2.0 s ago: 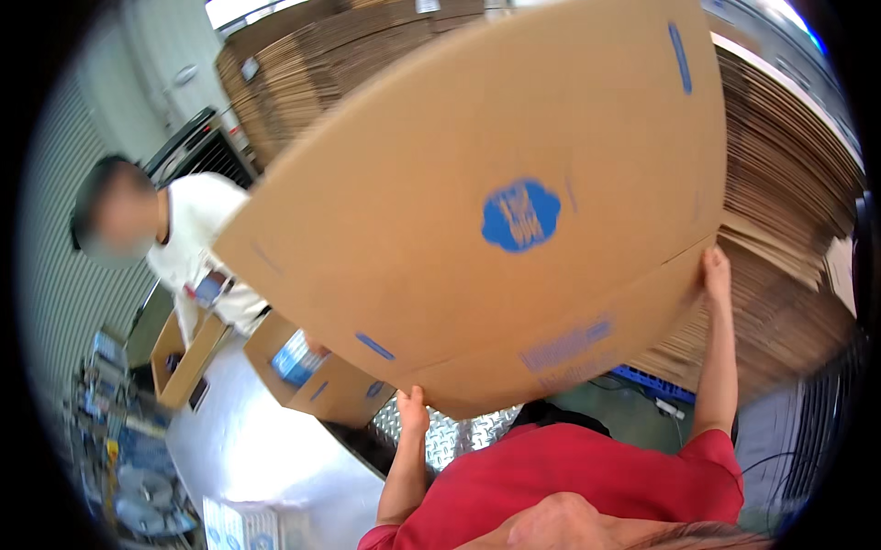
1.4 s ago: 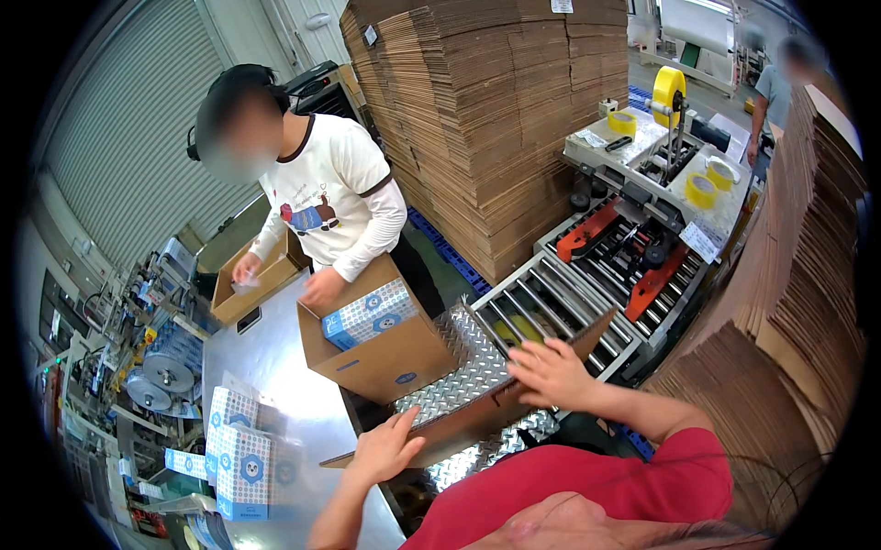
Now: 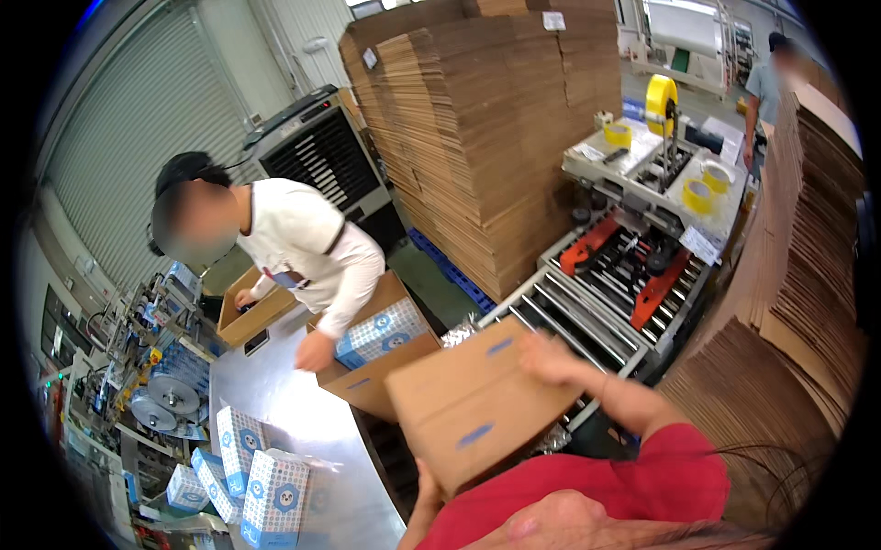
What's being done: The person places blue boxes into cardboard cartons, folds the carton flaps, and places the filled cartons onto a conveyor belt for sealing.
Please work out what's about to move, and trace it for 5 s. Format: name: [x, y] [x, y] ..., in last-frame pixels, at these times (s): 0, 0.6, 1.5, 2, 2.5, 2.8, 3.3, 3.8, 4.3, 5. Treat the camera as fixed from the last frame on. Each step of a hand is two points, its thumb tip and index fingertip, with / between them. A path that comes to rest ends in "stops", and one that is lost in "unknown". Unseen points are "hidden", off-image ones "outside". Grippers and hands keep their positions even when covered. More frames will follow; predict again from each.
brown cardboard carton: [482, 401] [463, 420] [437, 436] [409, 439] stops
blue and white patterned box: [216, 484] [216, 484] [216, 484] [166, 485] [253, 508] [309, 467] [535, 325] [491, 352] [441, 446] [446, 446]
blue and white patterned box: [186, 488] [186, 488] [186, 488] [186, 488] [220, 486] [233, 507] [271, 475] [440, 484] [468, 470] [446, 472]
blue and white patterned box: hidden hidden [220, 487] [220, 487] [220, 487] [220, 487] [220, 487] [220, 487] [220, 487] [346, 429]
left hand: [427, 461]/[432, 454] [553, 420]/[540, 402] [319, 471]/[298, 462] [281, 486]/[256, 458] [252, 494]/[226, 473] [294, 522]/[271, 521] [292, 492]/[279, 455] [495, 482]/[496, 450] [460, 499]/[463, 491] [259, 458]/[247, 454]
right hand: [523, 367]/[520, 345] [522, 396]/[518, 358] [492, 406]/[479, 389] [374, 438]/[338, 408] [336, 490]/[307, 487] [364, 441]/[331, 404] [564, 341]/[546, 334] [525, 385]/[517, 371] [484, 442]/[450, 439] [327, 461]/[297, 430]

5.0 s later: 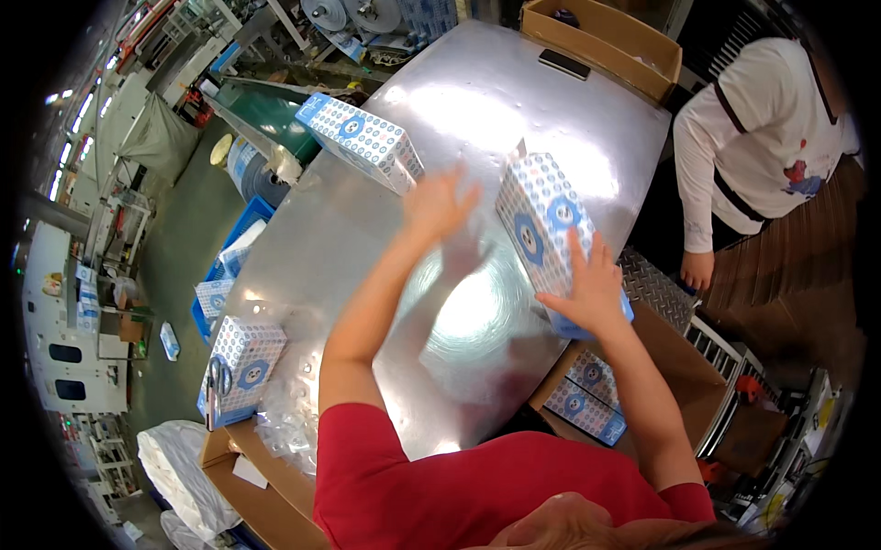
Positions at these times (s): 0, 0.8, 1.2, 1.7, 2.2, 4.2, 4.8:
blue and white patterned box: [555, 241] [535, 234] [768, 398] [748, 437] [614, 359] [625, 366] [625, 366]
blue and white patterned box: [361, 142] [395, 292] [486, 300] [598, 434] [595, 426] stops
left hand: [479, 191]/[458, 161] [426, 273]/[403, 219] [473, 319]/[503, 279] [616, 455]/[636, 438] [595, 407]/[584, 390] [561, 368]/[563, 359] [575, 371]/[574, 353]
right hand: [550, 293]/[570, 232] [544, 281]/[554, 218] [740, 451]/[763, 401] [722, 480]/[721, 454] [626, 367]/[613, 346] [591, 388]/[586, 364] [626, 375]/[626, 357]

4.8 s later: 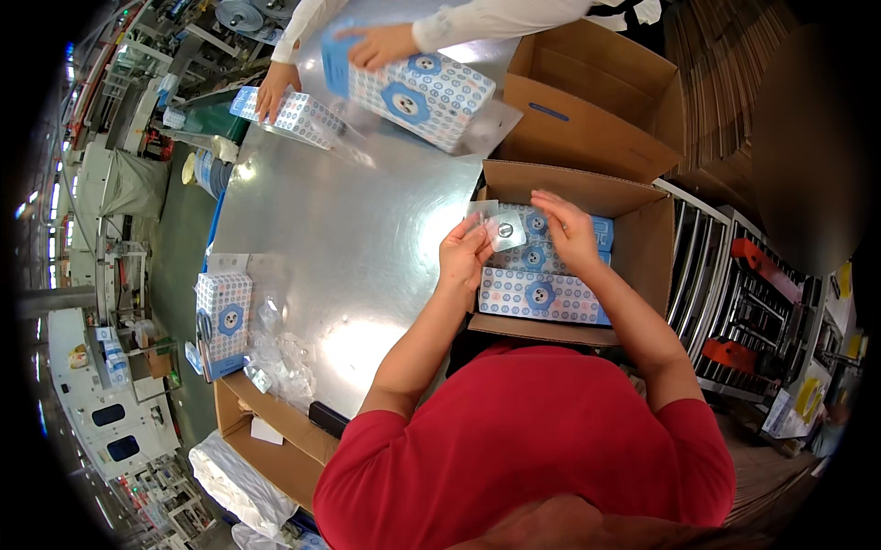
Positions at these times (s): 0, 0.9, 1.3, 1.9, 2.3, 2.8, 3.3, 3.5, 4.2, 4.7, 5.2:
blue and white patterned box: hidden hidden [226, 107] [226, 107] [274, 125] [379, 198] [371, 201] [373, 200] [383, 213] [724, 280] [716, 249]
blue and white patterned box: hidden hidden hidden [184, 103] [184, 103] [184, 103] [208, 101] [239, 101] [313, 162] [468, 177] [506, 234]
small clear plastic bag: [501, 227] [270, 300] hidden hidden hidden hidden hidden hidden hidden hidden hidden
left hand: [484, 231]/[481, 215] [280, 313]/[254, 311] [323, 290]/[322, 285] [472, 274]/[483, 259] [288, 136]/[258, 127] [372, 231]/[375, 185] [260, 93]/[241, 93] [270, 76]/[252, 79] [341, 170]/[333, 126] [406, 205]/[386, 148] [549, 254]/[563, 234]
right hand: [538, 222]/[528, 202] [543, 227]/[543, 226] [518, 268]/[502, 238] [560, 272]/[545, 246] [536, 262]/[527, 252] [422, 220]/[389, 176] [419, 231]/[387, 187] [419, 230]/[388, 184] [414, 225]/[375, 198] [725, 337]/[718, 296] [673, 334]/[710, 269]

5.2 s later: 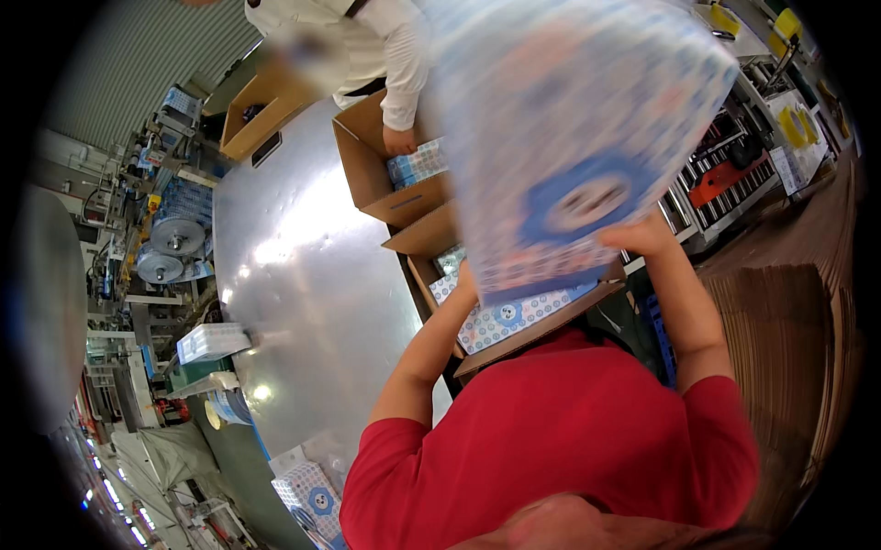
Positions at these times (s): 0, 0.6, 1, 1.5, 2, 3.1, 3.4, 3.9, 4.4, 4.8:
brown cardboard carton: [482, 302] [482, 302] [486, 230] [528, 203] [547, 153] [730, 67] [744, 85] [843, 205] stops
blue and white patterned box: [571, 144] [488, 227] [501, 221] [501, 221] [501, 221] hidden hidden hidden hidden hidden
blue and white patterned box: [454, 286] [506, 258] [506, 258] [506, 258] hidden hidden hidden hidden hidden hidden
left hand: [506, 269]/[503, 245] [455, 268]/[443, 242] [469, 267]/[446, 248] [492, 282]/[498, 262] [527, 191]/[524, 166] [653, 137]/[624, 126] [655, 127]/[647, 130] [470, 382]/[466, 371] [534, 266]/[533, 256] [496, 329]/[491, 323]
right hand: [605, 236]/[587, 161] [518, 267]/[496, 226] [578, 223]/[590, 173] [596, 248]/[588, 197] [602, 220]/[625, 169] [669, 130]/[673, 109] [691, 153]/[699, 133] [622, 405]/[627, 399] unknown

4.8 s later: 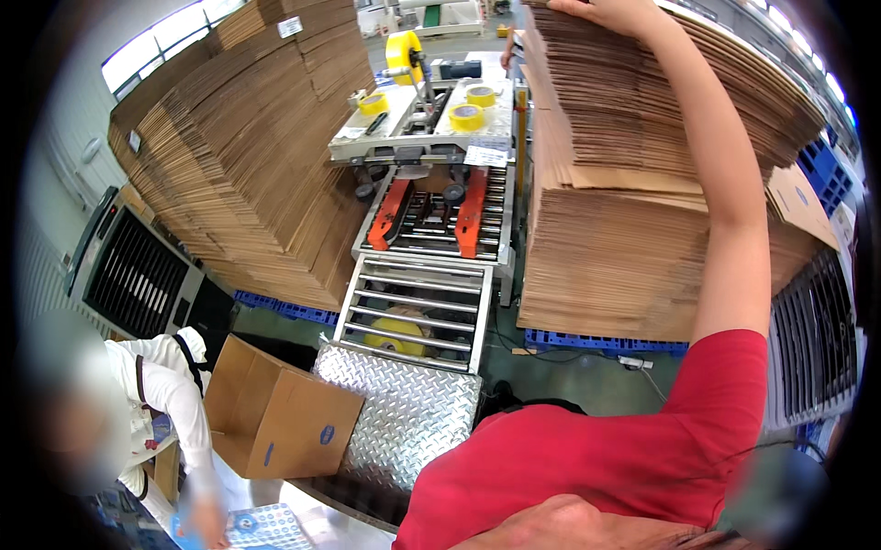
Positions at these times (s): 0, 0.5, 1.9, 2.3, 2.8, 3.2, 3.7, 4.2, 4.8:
brown cardboard carton: [647, 16] [668, 136] [373, 400] [341, 450] [345, 462] [406, 377] [368, 400] [394, 395] [363, 446]
left hand: [446, 477]/[441, 477] [436, 312]/[462, 289] [327, 488]/[323, 490] [387, 522]/[380, 524] [351, 524]/[313, 528] [388, 480]/[391, 474] [436, 376]/[403, 362] [425, 463]/[416, 454] [412, 496]/[408, 487]
right hand: [552, 2]/outside [599, 307]/[591, 279] [438, 380]/[433, 365] [397, 500]/[355, 513] [300, 436]/[306, 409] [410, 296]/[411, 289] [405, 345]/[379, 319] [412, 327]/[392, 315] [398, 380]/[380, 369]

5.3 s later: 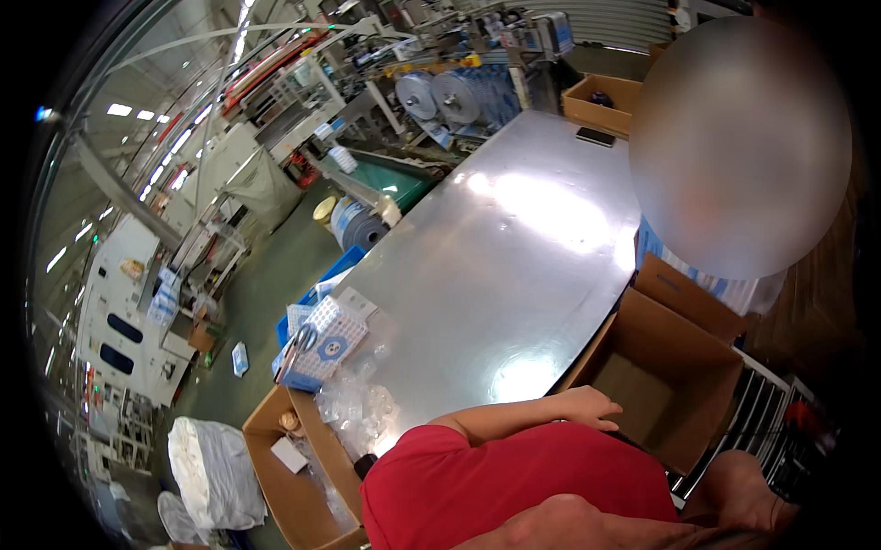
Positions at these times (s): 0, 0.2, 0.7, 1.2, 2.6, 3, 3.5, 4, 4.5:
blue and white patterned box: [343, 159] [343, 159] [343, 159] [343, 159] [343, 159] [343, 159] [343, 159] [343, 159] [499, 219]

